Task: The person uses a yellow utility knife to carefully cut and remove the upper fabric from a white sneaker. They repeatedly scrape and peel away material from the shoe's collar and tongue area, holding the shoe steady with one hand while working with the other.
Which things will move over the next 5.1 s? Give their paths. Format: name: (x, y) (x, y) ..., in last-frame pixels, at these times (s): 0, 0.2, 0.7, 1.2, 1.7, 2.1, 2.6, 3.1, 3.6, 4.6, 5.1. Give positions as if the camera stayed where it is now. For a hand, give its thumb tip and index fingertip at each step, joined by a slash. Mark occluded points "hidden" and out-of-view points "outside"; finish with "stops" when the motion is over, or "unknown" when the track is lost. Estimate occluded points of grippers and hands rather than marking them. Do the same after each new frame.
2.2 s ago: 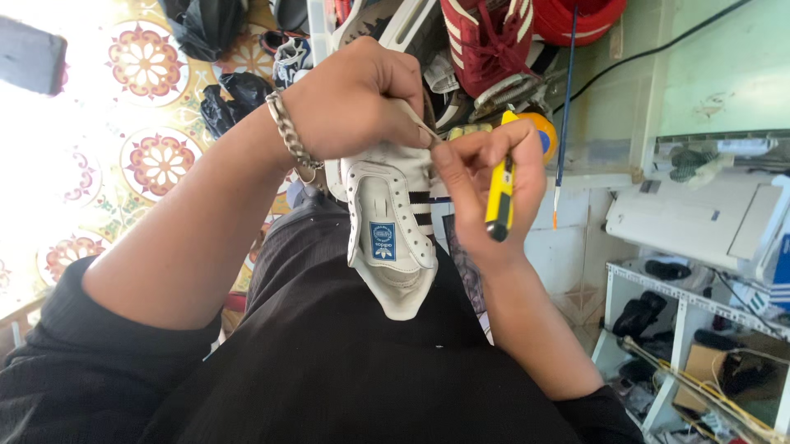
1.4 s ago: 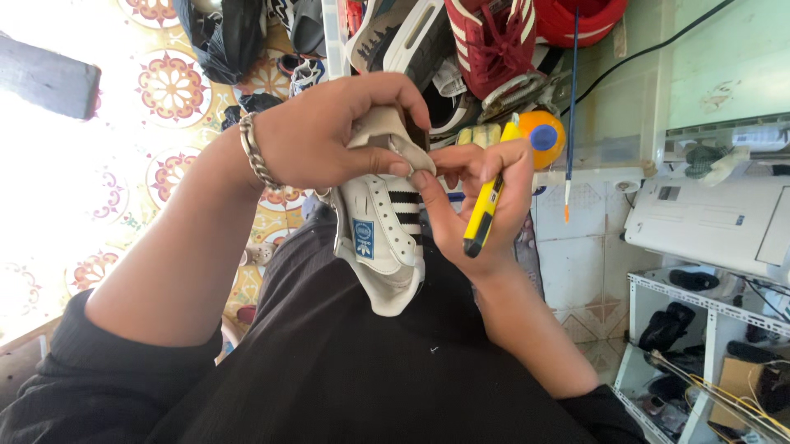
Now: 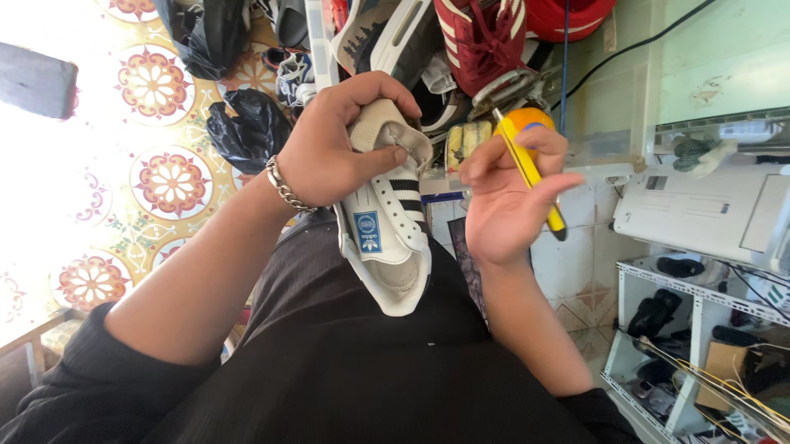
yellow utility knife: (528, 170) (539, 179) (536, 148) (538, 159) (481, 190) (471, 188) (471, 185) (458, 183) (454, 186) (439, 230) (430, 239)
left hand: (403, 154)/(413, 118) (405, 151)/(416, 110) (412, 151)/(415, 112) (410, 149)/(413, 112) (401, 148)/(411, 109) (405, 144)/(400, 116) (394, 105)/(397, 115) (388, 107)/(389, 122) (382, 107)/(384, 119) (353, 121)/(359, 163) (405, 182)/(370, 201)
right hand: (579, 180)/(516, 146) (592, 180)/(528, 146) (603, 169)/(533, 126) (565, 160)/(536, 141) (429, 173)/(456, 172) (425, 154)/(449, 161) (418, 149)/(440, 155) (409, 144)/(428, 157) (403, 148)/(422, 159) (412, 180)/(412, 178) (392, 189)/(400, 180)

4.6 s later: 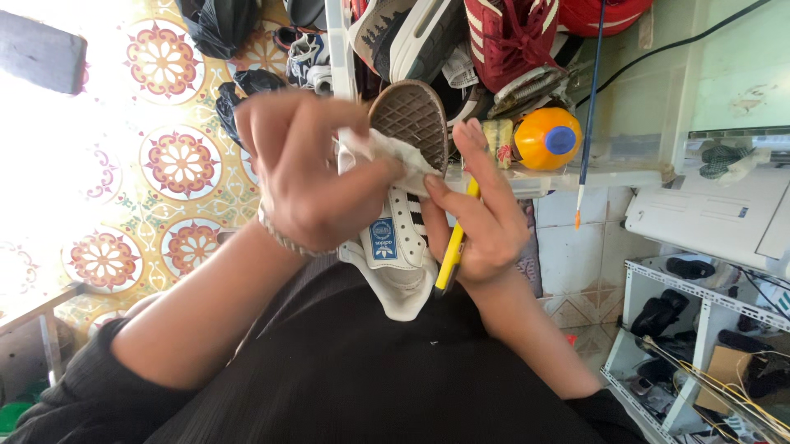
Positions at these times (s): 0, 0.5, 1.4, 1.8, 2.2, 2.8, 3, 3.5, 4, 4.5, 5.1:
white sneaker with black stripes: (395, 205) (399, 223) (407, 208) (412, 205) (415, 201) (415, 197) (416, 198) (415, 198) (414, 196) (412, 195) (407, 197)
yellow utility knife: (457, 239) (447, 250) (502, 209) (502, 211) (490, 214) (499, 209) (495, 210) (490, 216) (496, 206) (492, 208) (499, 201)
left hand: (374, 125)/(377, 170) (423, 189)/(386, 205) (420, 162)/(392, 184) (421, 158)/(396, 178) (419, 155)/(392, 177) (412, 153)/(390, 178) (411, 152)/(390, 177) (411, 154)/(390, 179) (405, 152)/(385, 179) (404, 154)/(386, 181) (403, 161)/(383, 185)
right hand: (431, 186)/(431, 183) (411, 196)/(419, 186) (452, 165)/(479, 172) (454, 169)/(477, 182) (439, 171)/(458, 187) (452, 172)/(479, 185) (447, 172)/(474, 183) (433, 172)/(451, 191) (445, 173)/(473, 182) (441, 173)/(466, 184) (431, 179)/(453, 190)

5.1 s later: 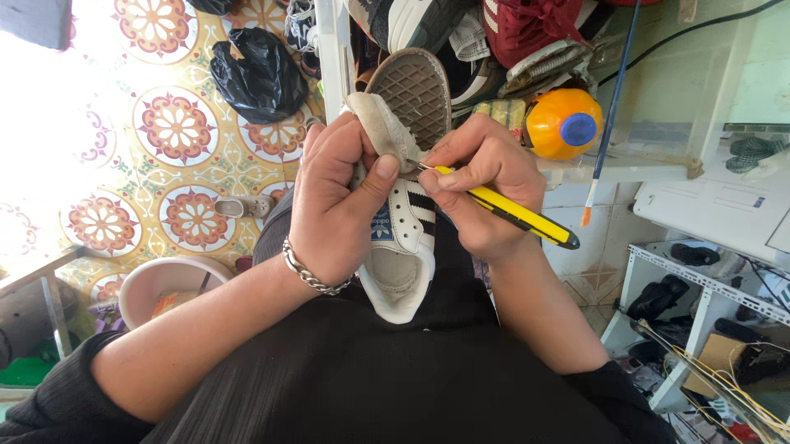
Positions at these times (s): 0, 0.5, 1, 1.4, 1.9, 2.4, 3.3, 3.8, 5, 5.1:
white sneaker with black stripes: (397, 195) (398, 196) (406, 196) (405, 197) (403, 181) (397, 171) (409, 188) (372, 208) (467, 161) (469, 161)
yellow utility knife: (501, 205) (478, 221) (511, 205) (492, 213) (474, 189) (481, 181) (502, 226) (470, 242) (567, 193) (565, 190)
left hand: (394, 154)/(371, 179) (390, 159)/(368, 178) (399, 154)/(372, 180) (407, 145)/(381, 167) (408, 126)/(415, 117) (364, 123)/(411, 41) (393, 110)/(431, 68) (410, 100)/(336, 135) (478, 139)/(465, 100) (476, 142)/(472, 98)
right hand: (425, 176)/(449, 189) (409, 173)/(427, 194) (452, 166)/(482, 178) (446, 159)/(486, 158) (427, 139)/(461, 75) (451, 99)/(451, 78) (475, 135)/(465, 118) (435, 133)/(433, 114) (508, 124)/(537, 102) (507, 120)/(530, 104)

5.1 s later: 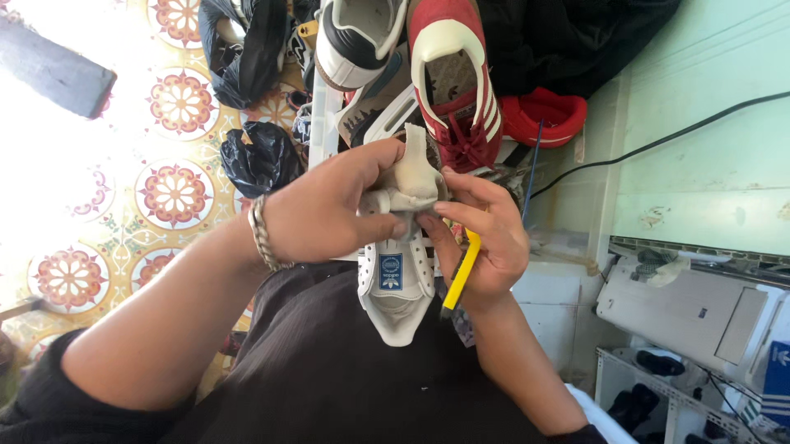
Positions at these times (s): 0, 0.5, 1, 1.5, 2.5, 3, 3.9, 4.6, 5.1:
white sneaker with black stripes: (399, 241) (358, 198) (344, 181) (362, 185) (363, 176) (363, 177) (366, 184) (365, 175) (373, 178)
yellow utility knife: (463, 266) (396, 236) (391, 247) (490, 226) (476, 158) (483, 168) (483, 160) (503, 150) (497, 163)
left hand: (406, 228)/(402, 199) (367, 207)/(353, 153) (363, 147)/(375, 143) (386, 162)/(416, 121) (396, 147)/(421, 101) (392, 147)/(419, 100) (394, 155)/(422, 102) (386, 115)/(417, 94) (391, 147)/(413, 125)
right hand: (426, 216)/(438, 207) (383, 178)/(389, 177) (386, 180)/(411, 182) (474, 186)/(489, 199) (417, 145)/(442, 139) (413, 145)/(438, 143) (408, 146)/(432, 144) (446, 138)/(475, 137) (428, 145)/(458, 144)

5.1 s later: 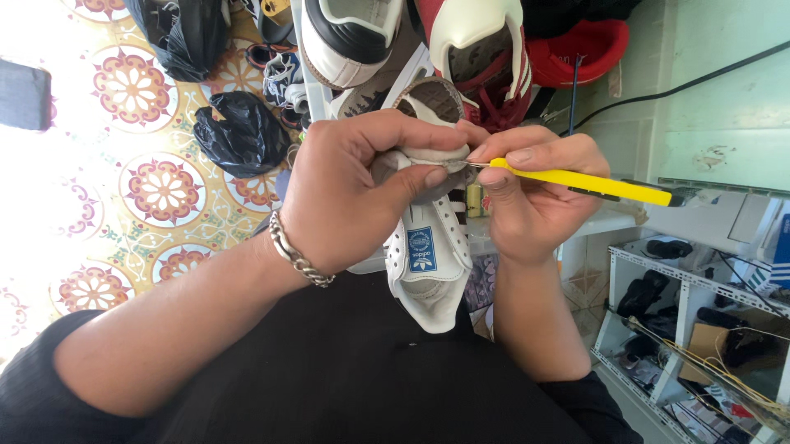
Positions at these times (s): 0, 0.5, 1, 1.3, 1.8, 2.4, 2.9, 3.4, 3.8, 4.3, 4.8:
white sneaker with black stripes: (425, 215) (425, 219) (423, 214) (425, 215) (422, 217) (423, 217) (422, 212) (440, 227) (439, 225) (428, 220) (413, 201)
yellow utility knife: (578, 181) (561, 212) (572, 179) (563, 188) (576, 179) (553, 198) (551, 174) (592, 206) (585, 210) (585, 169) (549, 168)
left hand: (437, 172)/(462, 145) (434, 174)/(473, 143) (438, 163)/(467, 140) (439, 170)/(471, 143) (437, 168)/(463, 147) (437, 172)/(456, 146) (437, 139)/(453, 139) (458, 150)/(483, 156) (453, 151)/(475, 154) (427, 149)/(444, 148) (403, 156)/(414, 119)
right hand: (484, 167)/(521, 160) (463, 180)/(496, 179) (482, 162)/(520, 161) (467, 172)/(507, 166) (488, 166)/(522, 161) (458, 174)/(494, 176) (480, 157)/(510, 158) (493, 199)/(533, 184) (479, 191)/(519, 185) (502, 164)/(530, 160) (493, 150)/(515, 145)

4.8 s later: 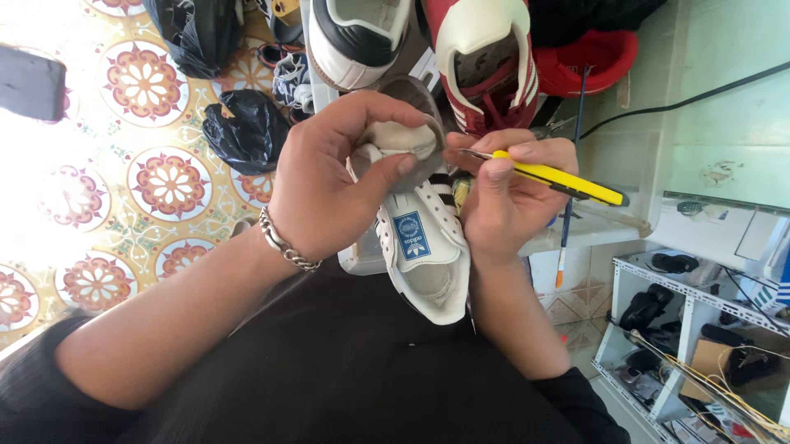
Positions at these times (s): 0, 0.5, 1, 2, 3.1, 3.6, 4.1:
white sneaker with black stripes: (412, 205) (407, 206) (411, 208) (408, 216) (440, 230) (458, 255) (458, 252)
yellow utility knife: (551, 176) (525, 167) (515, 181) (509, 178) (551, 219) (599, 213) (581, 210)
left hand: (404, 160)/(416, 123) (406, 162)/(402, 123) (410, 165)/(397, 118) (399, 176)/(375, 144) (471, 175)/(463, 121) (497, 231)/(522, 174) (490, 236)/(509, 189)
right hand: (494, 156)/(517, 153) (445, 156)/(473, 150) (430, 160)/(458, 164) (418, 168)/(448, 170) (513, 165)/(503, 141) (521, 216)/(533, 227) (512, 204)/(523, 209)

